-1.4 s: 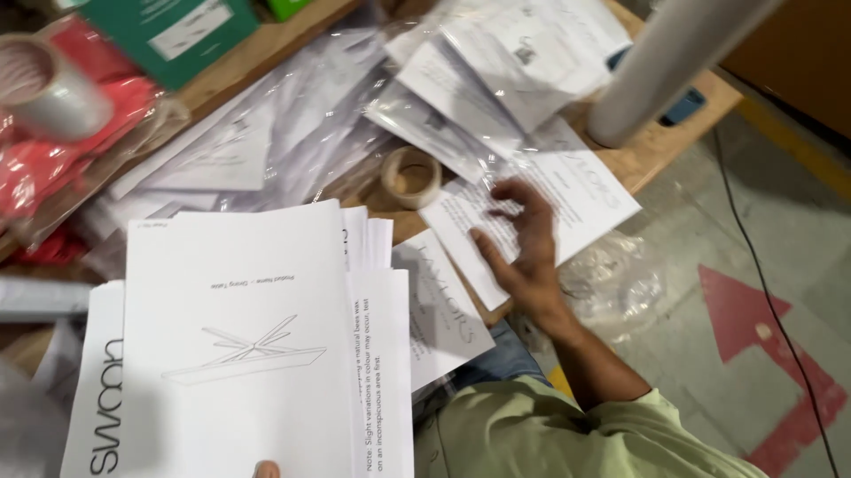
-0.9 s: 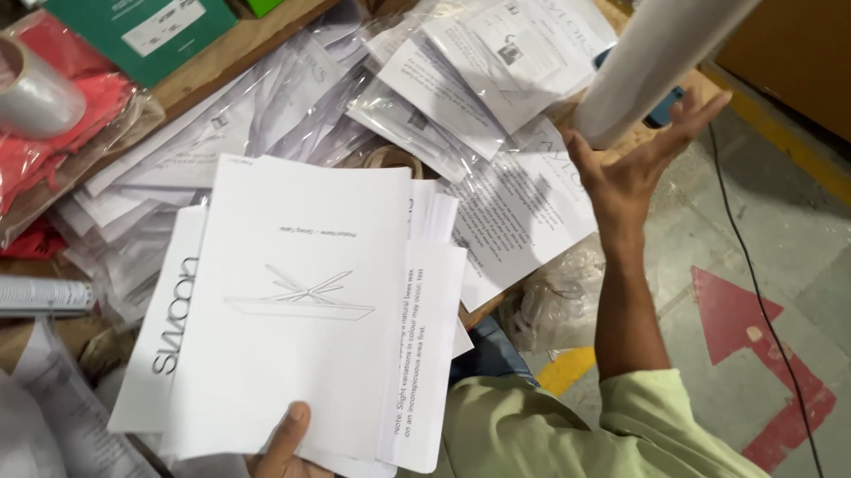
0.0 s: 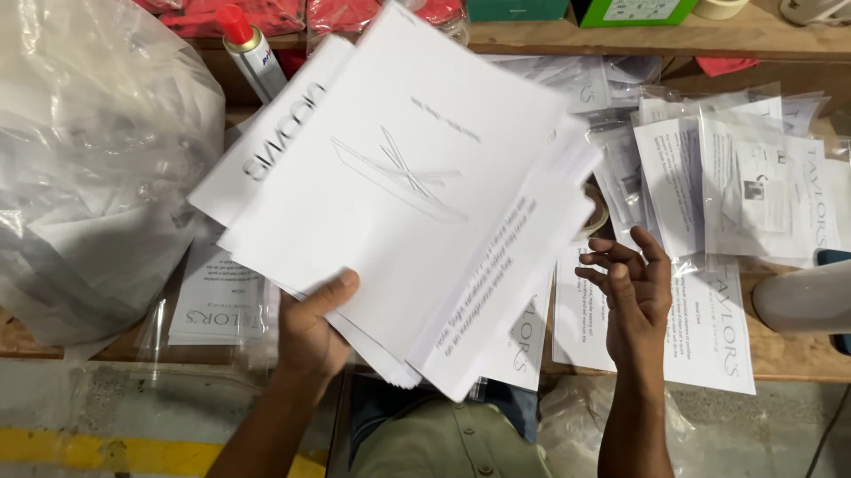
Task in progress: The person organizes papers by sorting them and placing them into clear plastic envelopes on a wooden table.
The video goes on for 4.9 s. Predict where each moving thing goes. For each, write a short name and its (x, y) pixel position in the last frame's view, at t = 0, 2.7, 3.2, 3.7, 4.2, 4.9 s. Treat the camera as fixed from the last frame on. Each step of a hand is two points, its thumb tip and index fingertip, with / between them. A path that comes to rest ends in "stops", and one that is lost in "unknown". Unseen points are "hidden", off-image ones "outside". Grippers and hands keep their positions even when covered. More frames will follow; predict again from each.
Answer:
stack of white printed papers: (406, 199) (242, 198) (260, 213) (274, 223) (283, 222) (292, 264)
teal and white cardboard box: (519, 9) (519, 9) outside outside outside outside
left hand: (351, 280)/(346, 240) (227, 361)/(210, 322) (246, 302)/(234, 271) (257, 307)/(238, 274) (262, 304)/(248, 270) (265, 349)/(243, 322)
right hand: (621, 267)/(633, 229) (535, 15)/outside outside outside (536, 20)/outside outside

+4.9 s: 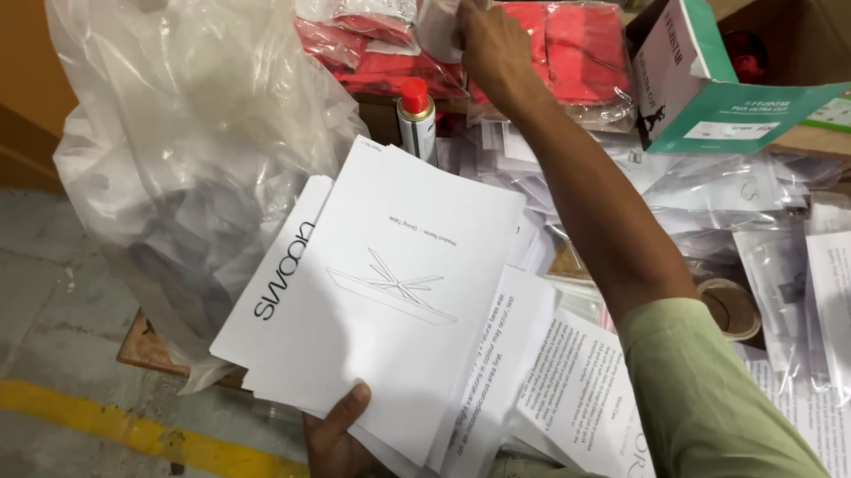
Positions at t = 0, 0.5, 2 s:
stack of white printed papers: (395, 303) (399, 301) (622, 71)
teal and white cardboard box: (731, 77) (731, 77) outside
wide roll of clear tape: (441, 27) (476, 40) (476, 40)
left hand: (361, 384)/(340, 344) (363, 394)/(337, 348) (625, 116)/(607, 102)
right hand: (471, 35)/(468, 23) (659, 152)/(721, 54) (723, 37)/outside

